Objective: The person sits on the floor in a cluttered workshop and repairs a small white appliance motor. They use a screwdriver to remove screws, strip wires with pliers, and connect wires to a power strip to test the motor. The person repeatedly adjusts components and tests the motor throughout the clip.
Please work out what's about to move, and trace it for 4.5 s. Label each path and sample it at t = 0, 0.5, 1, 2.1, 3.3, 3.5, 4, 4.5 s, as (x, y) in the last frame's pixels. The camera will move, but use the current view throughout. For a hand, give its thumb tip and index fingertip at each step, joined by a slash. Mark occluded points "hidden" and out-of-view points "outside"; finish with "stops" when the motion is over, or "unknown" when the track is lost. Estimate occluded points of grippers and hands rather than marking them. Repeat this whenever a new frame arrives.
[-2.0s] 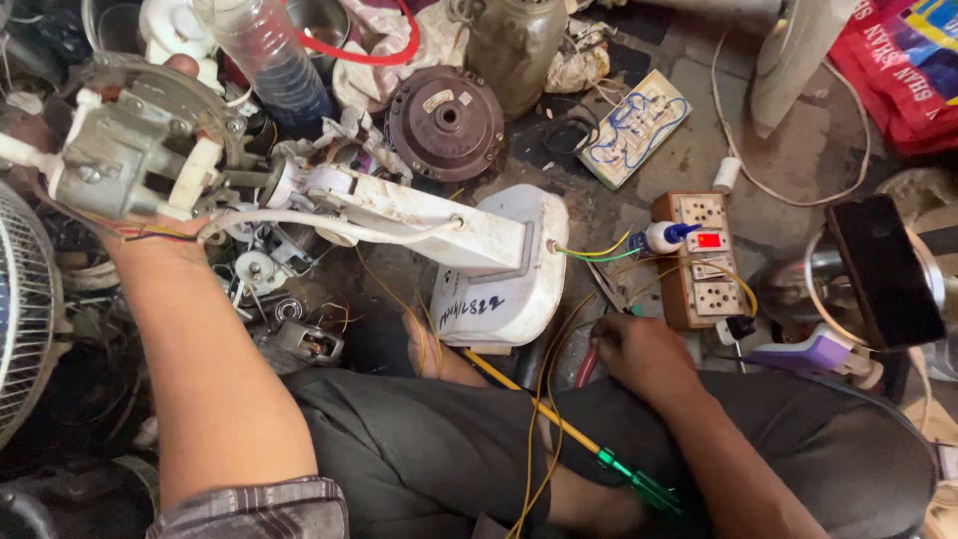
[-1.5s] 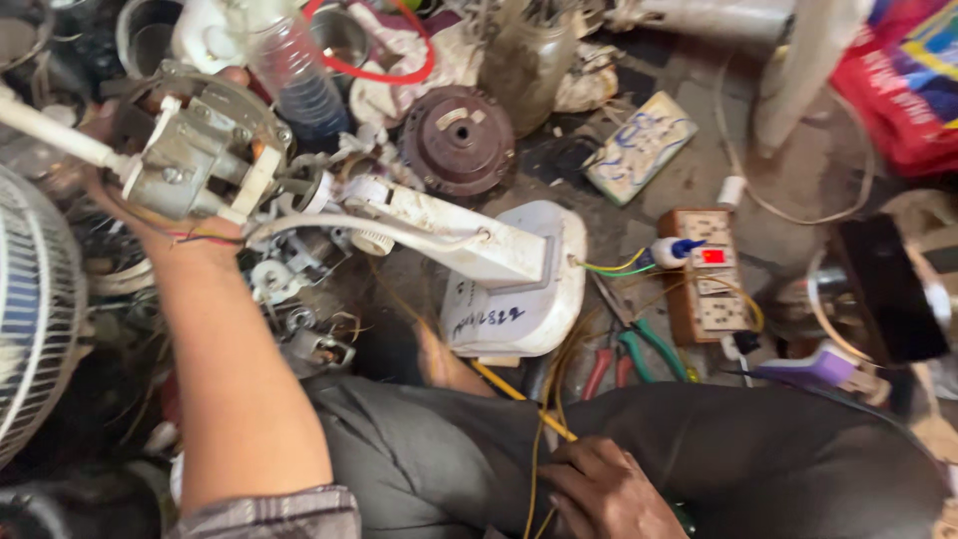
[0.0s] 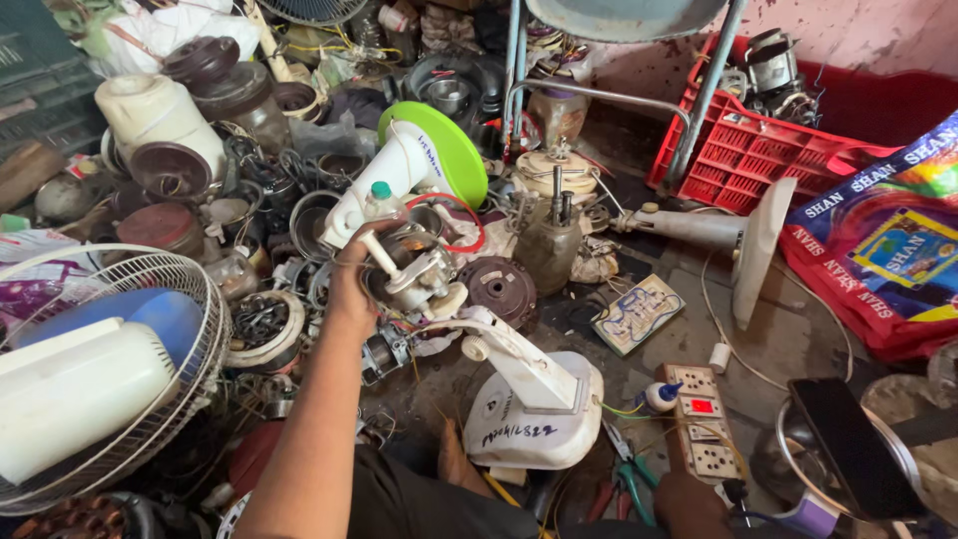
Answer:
metal fan motor with white gearbox: (410, 274) (417, 268) (427, 257) (441, 235) (431, 263) (423, 255) (419, 251) (414, 256)
white plastic fan stand with handwriting: (531, 398) (532, 403) (536, 400) (538, 391) (564, 444) (558, 438) (564, 435) (554, 434)
left hand: (369, 234)/(394, 225) (370, 232)/(397, 221) (373, 218)/(400, 210) (384, 253)/(420, 202) (456, 298)/(403, 239) (437, 285)/(397, 234) (446, 288)/(398, 234) (442, 289)/(388, 238)
right hand: (678, 512)/(681, 507) (679, 509)/(683, 504) (680, 485)/(687, 462) (467, 319)/(480, 313) (567, 448)/(587, 398) (552, 432)/(577, 392) (559, 419)/(575, 388) (513, 310)/(505, 293)

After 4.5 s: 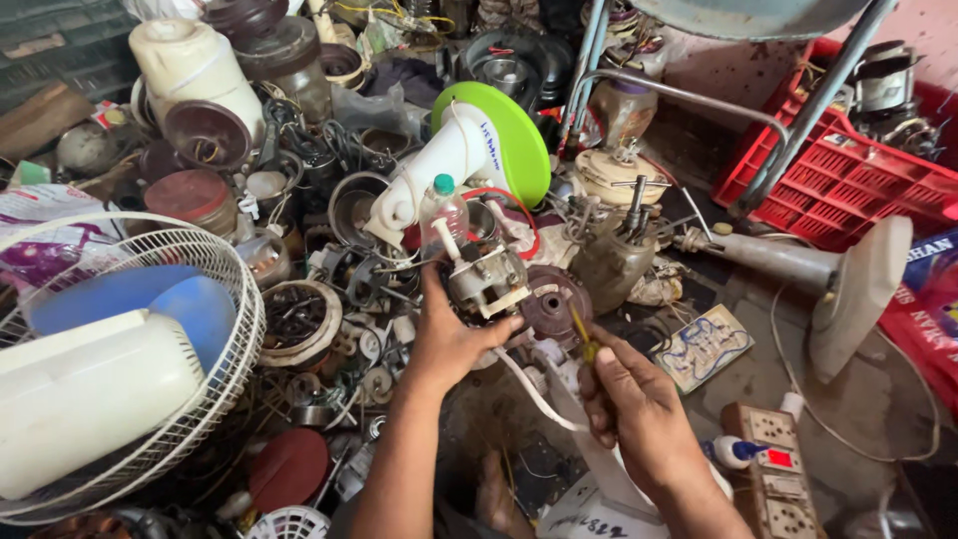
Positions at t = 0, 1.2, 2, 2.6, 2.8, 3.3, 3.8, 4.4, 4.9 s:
metal fan motor with white gearbox: (485, 279) (484, 281) (482, 282) (488, 283) (499, 286) (498, 278) (514, 289) stops
white plastic fan stand with handwriting: (611, 491) (607, 494) (607, 494) (662, 482) (662, 438) (643, 428) (689, 432) (689, 420) (655, 441)
small yellow screwdriver: (585, 341) (548, 358) (547, 358) (535, 354) (564, 356) (570, 329) (597, 361) (584, 354) (583, 347)
left hand: (516, 322)/(455, 252) (511, 316)/(453, 251) (509, 315)/(452, 253) (517, 319)/(454, 251) (523, 322)/(467, 261) (509, 306)/(460, 263) (522, 319)/(483, 250) (526, 324)/(495, 256) (521, 320)/(484, 253)
right hand: (605, 361)/(587, 334) (562, 369)/(546, 343) (560, 366)/(544, 344) (542, 374)/(545, 349) (559, 373)/(567, 340) (573, 342)/(565, 313) (583, 363)/(589, 340) (596, 365)/(581, 368) (595, 360)/(582, 353)

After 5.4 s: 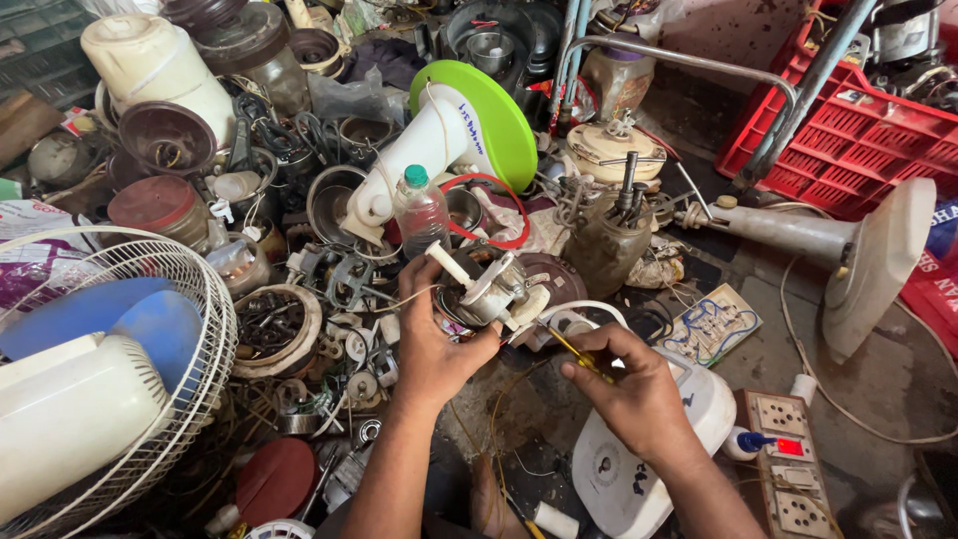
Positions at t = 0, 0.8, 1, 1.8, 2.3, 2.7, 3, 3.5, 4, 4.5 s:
metal fan motor with white gearbox: (485, 292) (488, 294) (489, 296) (477, 347) (453, 368) (458, 357) (464, 373) (481, 344) (618, 313) (607, 305)
white plastic fan stand with handwriting: (644, 457) (667, 426) (667, 427) (656, 459) (650, 483) (636, 474) (636, 477) (626, 481) (650, 490) (649, 492)
left hand: (493, 325)/(451, 253) (494, 329)/(448, 258) (494, 331)/(448, 260) (484, 386)/(434, 307) (467, 411)/(408, 333) (468, 401)/(414, 330) (473, 411)/(422, 334) (493, 375)/(439, 303) (613, 350)/(580, 263) (597, 338)/(566, 251)
right hand: (569, 367)/(574, 350) (539, 338)/(543, 314) (537, 332)/(538, 316) (536, 389)/(537, 376) (518, 404)/(514, 383) (508, 380)/(509, 379) (551, 397)/(554, 390) (744, 445)/(733, 444) (724, 487)/(723, 490) (710, 447)/(720, 458)

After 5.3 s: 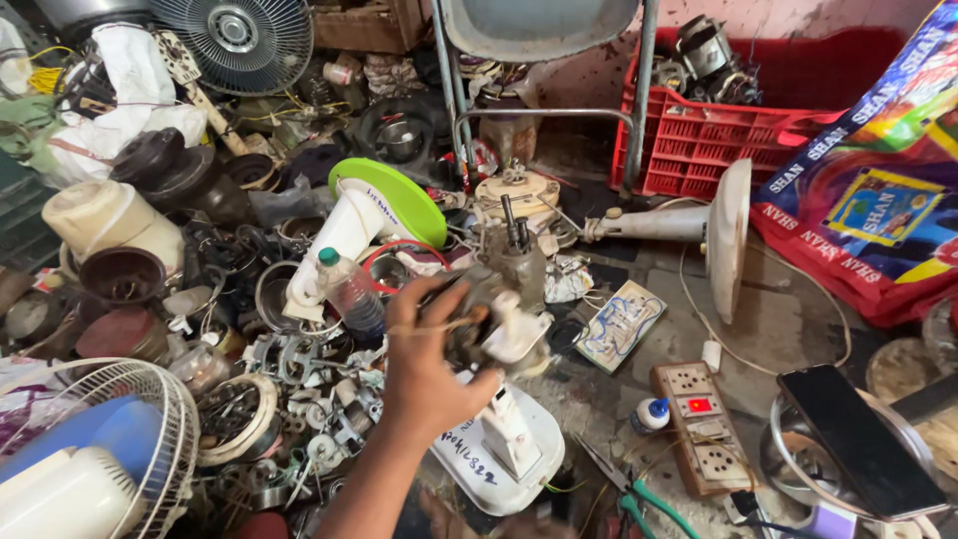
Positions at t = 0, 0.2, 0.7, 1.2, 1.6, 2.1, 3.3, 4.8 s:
metal fan motor with white gearbox: (486, 322) (444, 410) (441, 450) (411, 454) (417, 448) (437, 428) (379, 480) (377, 495)
small yellow screwdriver: hidden hidden hidden hidden outside (609, 521) stops
green-handled long-nose pliers: (632, 493) (632, 493) (632, 493) (632, 493) (632, 493) (632, 493) (621, 477) (547, 463)
left hand: (490, 361)/(460, 283) (458, 453)/(417, 378) (427, 504)/(414, 435) (375, 489)/(378, 424) (374, 521)/(359, 431) (419, 369)/(431, 364) (427, 399)/(447, 409) (430, 409)/(449, 404)
right hand: (544, 478)/(541, 475) (543, 411)/(535, 406) (520, 470)/(514, 465) (524, 445)/(527, 431) (615, 479)/(626, 461) outside (640, 521)/(645, 501) (556, 519)/(542, 480)

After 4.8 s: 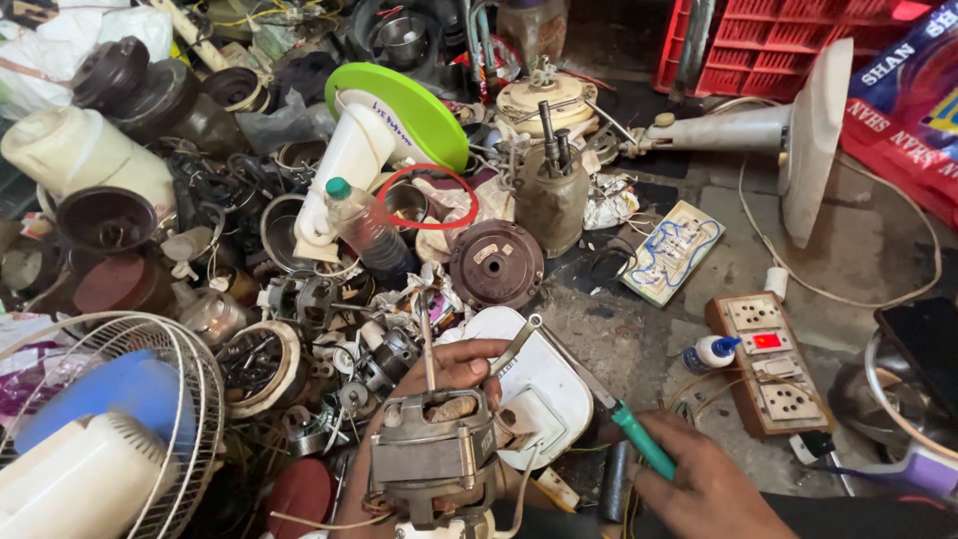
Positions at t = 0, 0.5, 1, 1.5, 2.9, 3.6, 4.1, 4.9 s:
metal fan motor with white gearbox: (433, 452) (432, 446) (423, 449) (428, 450) (482, 410) (448, 434) (425, 444) (432, 439)
green-handled long-nose pliers: (623, 416) (560, 425) (536, 444) (509, 465) (493, 438) (432, 472) (423, 510) outside
left hand: (484, 359)/(503, 350) (475, 364)/(509, 342) (478, 372)/(515, 358) (481, 370)/(515, 354) (505, 356)/(525, 329) (492, 359)/(514, 344) (483, 374)/(513, 354) (484, 370)/(511, 349)

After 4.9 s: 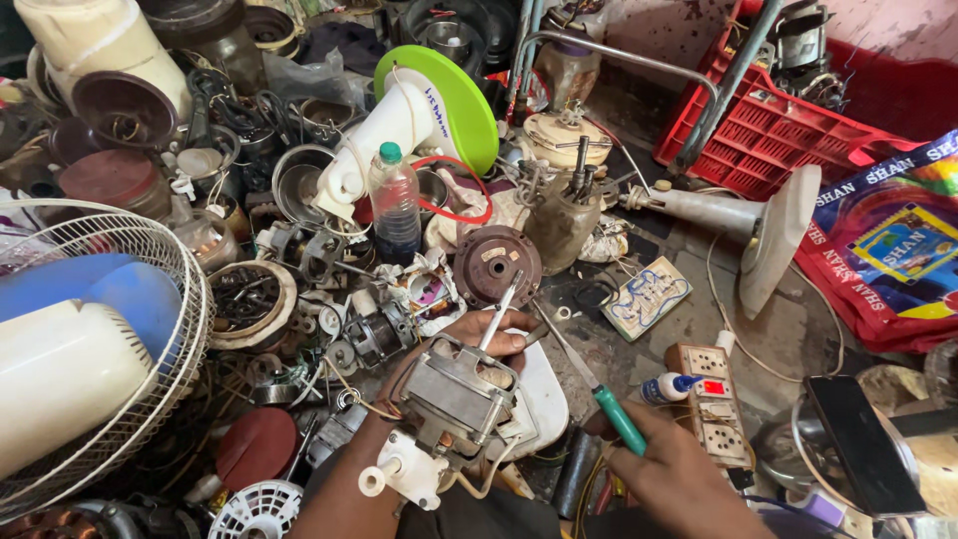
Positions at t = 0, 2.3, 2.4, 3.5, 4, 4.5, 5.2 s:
metal fan motor with white gearbox: (455, 398) (521, 321) (516, 329) (466, 415) (503, 403) (531, 372) (493, 409)
green-handled long-nose pliers: (602, 394) hidden hidden (620, 409) (633, 388) (635, 366) (648, 393)
left hand: (523, 344)/(537, 335) (596, 319)/(596, 316) (591, 322)/(593, 320) (533, 349)/(543, 347) (538, 342)/(546, 329) (530, 319)/(551, 324) (545, 354)/(564, 336)

